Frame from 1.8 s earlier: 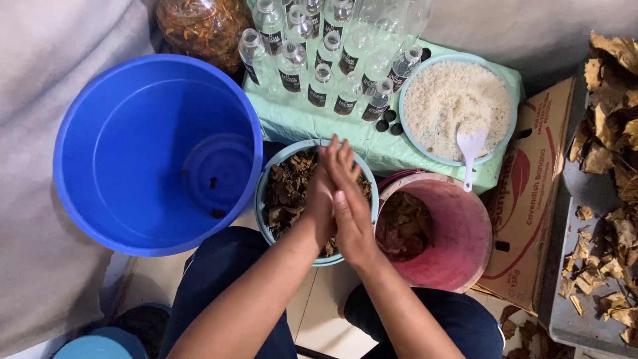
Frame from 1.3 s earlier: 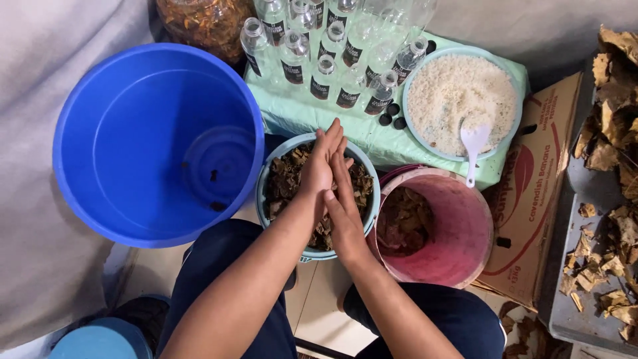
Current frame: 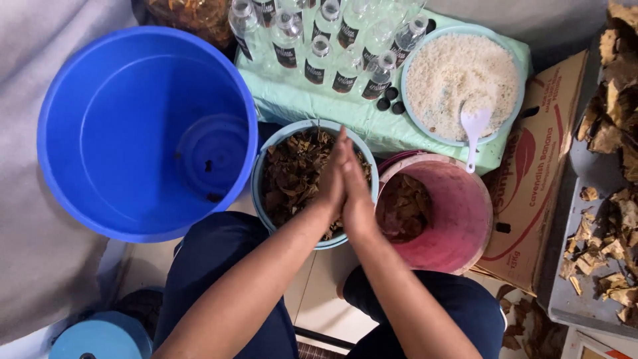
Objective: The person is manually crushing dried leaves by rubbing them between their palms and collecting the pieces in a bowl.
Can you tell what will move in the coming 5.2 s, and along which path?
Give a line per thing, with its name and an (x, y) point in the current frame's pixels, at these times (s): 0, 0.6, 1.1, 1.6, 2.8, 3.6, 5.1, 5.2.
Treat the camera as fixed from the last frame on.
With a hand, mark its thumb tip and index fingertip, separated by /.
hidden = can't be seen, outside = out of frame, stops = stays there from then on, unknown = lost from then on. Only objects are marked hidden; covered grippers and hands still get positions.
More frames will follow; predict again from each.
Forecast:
handful of dried brown leaves: hidden hidden hidden hidden outside (568, 255) (534, 235) (549, 235)
left hand: (336, 139)/(343, 125) (347, 158)/(348, 159) (337, 179)/(334, 173) (345, 186)/(345, 182) (505, 232)/(516, 237) (576, 231)/(581, 237) (550, 244)/(561, 251) (582, 242)/(571, 251)
right hand: (339, 164)/(349, 140) (336, 190)/(326, 179) (316, 211)/(324, 178) (374, 188)/(378, 185) outside (535, 266)/(535, 262) outside outside

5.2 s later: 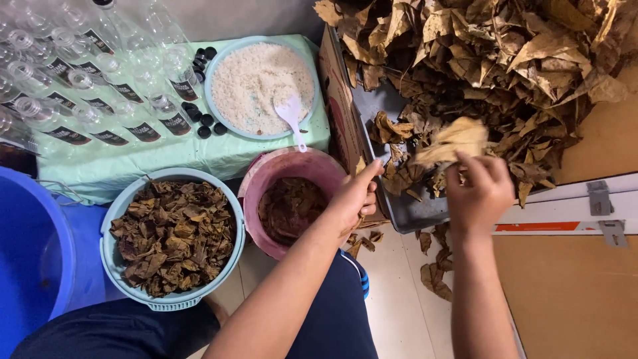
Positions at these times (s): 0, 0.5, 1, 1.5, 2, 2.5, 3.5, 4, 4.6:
handful of dried brown leaves: (360, 170) (355, 176) (325, 183) (284, 170) (121, 217) (134, 209) (158, 203) hidden hidden
large tan dried leaf: (454, 142) (347, 165) hidden hidden hidden hidden hidden hidden hidden
left hand: (377, 162)/(384, 172) (367, 154)/(351, 171) (333, 173)/(326, 169) (266, 139)/(281, 159) (105, 186)/(138, 186) (153, 197)/(150, 188) (123, 191)/(172, 188) (142, 191)/(184, 181) (132, 183)/(172, 182)
right hand: (455, 161)/(457, 153) (346, 206)/(346, 203) (386, 144)/(392, 118) (299, 177)/(290, 160) (128, 223)/(108, 217) (115, 236)/(95, 203) (151, 188)/(143, 187) (156, 184)/(150, 204) (164, 192)/(146, 173)

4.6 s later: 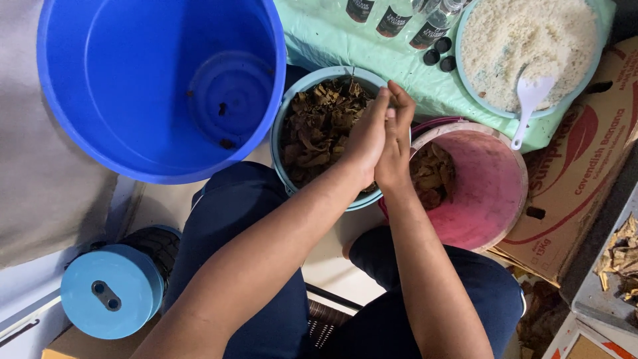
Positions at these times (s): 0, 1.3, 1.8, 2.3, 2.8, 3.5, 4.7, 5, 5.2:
handful of dried brown leaves: hidden hidden hidden hidden hidden outside (587, 245) (619, 251) (596, 246)
pale dried leaf: hidden hidden hidden hidden hidden hidden outside outside (615, 265)
left hand: (387, 91)/(401, 106) (358, 76)/(360, 97) (339, 95)/(346, 115) (367, 126)/(343, 88) (441, 158)/(446, 136) outside (612, 242)/(598, 233) outside/(625, 217) (614, 227)/(586, 208)
right hand: (396, 114)/(396, 84) (376, 115)/(385, 88) (375, 117)/(375, 104) (617, 176)/(620, 171) outside (624, 275)/outside outside outside (577, 284)/(587, 289)

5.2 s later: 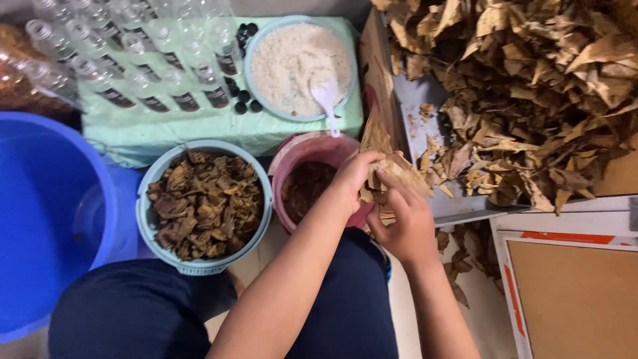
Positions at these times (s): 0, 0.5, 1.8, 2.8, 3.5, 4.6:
handful of dried brown leaves: (384, 170) (257, 163) (214, 167) (229, 179) hidden hidden
left hand: (389, 151)/(381, 149) (253, 128)/(273, 140) (193, 154)/(187, 132) (195, 149)/(218, 140) (191, 140)/(229, 149) (186, 157)/(180, 130)
right hand: (379, 203)/(381, 202) (256, 176)/(250, 166) (226, 158)/(210, 167) (244, 154)/(230, 179) (209, 158)/(196, 128) (202, 170)/(195, 153)

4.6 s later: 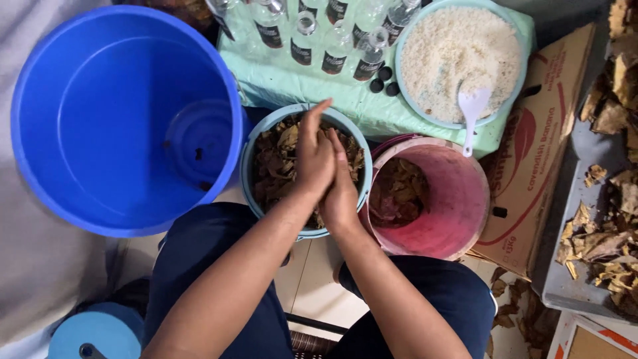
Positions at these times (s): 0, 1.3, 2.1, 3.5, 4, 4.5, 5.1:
bunch of dried leaves with stem: hidden hidden hidden outside outside (501, 211) (345, 149)
left hand: (324, 133)/(331, 104) (321, 130)/(329, 140) (401, 198)/(402, 199) (536, 203)/(524, 223) (530, 220)/(529, 225) (513, 167)/(510, 194) (339, 132)/(343, 115)
right hand: (340, 156)/(333, 131) (312, 174)/(313, 158) (587, 242)/(613, 254) (629, 208)/outside outside (518, 216)/(524, 202) (350, 162)/(351, 154)

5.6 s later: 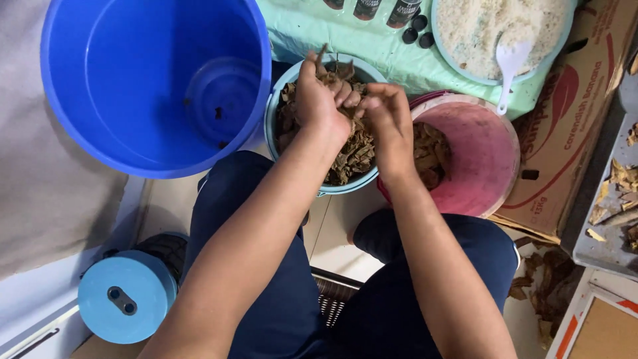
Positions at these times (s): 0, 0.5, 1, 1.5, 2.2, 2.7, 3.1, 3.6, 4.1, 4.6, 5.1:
bunch of dried leaves with stem: (344, 98) (376, 95) hidden hidden hidden hidden hidden hidden hidden hidden hidden
left hand: (309, 54)/(330, 80) (350, 69)/(354, 41) (424, 82)/(435, 47) (350, 59)/(350, 40) (415, 98)/(405, 63) (367, 71)/(385, 90) (348, 96)/(328, 75) (337, 121)/(331, 103) (333, 118)/(327, 112) (331, 113)/(331, 107) (333, 100)/(333, 118)
right hand: (370, 102)/(369, 93) (417, 83)/(413, 57) (401, 78)/(408, 52) (389, 85)/(404, 74) (382, 79)/(372, 83) (383, 88)/(386, 54) (339, 126)/(338, 98) (341, 146)/(336, 121) (340, 147)/(335, 130) (335, 132)/(336, 113) (351, 130)/(354, 126)

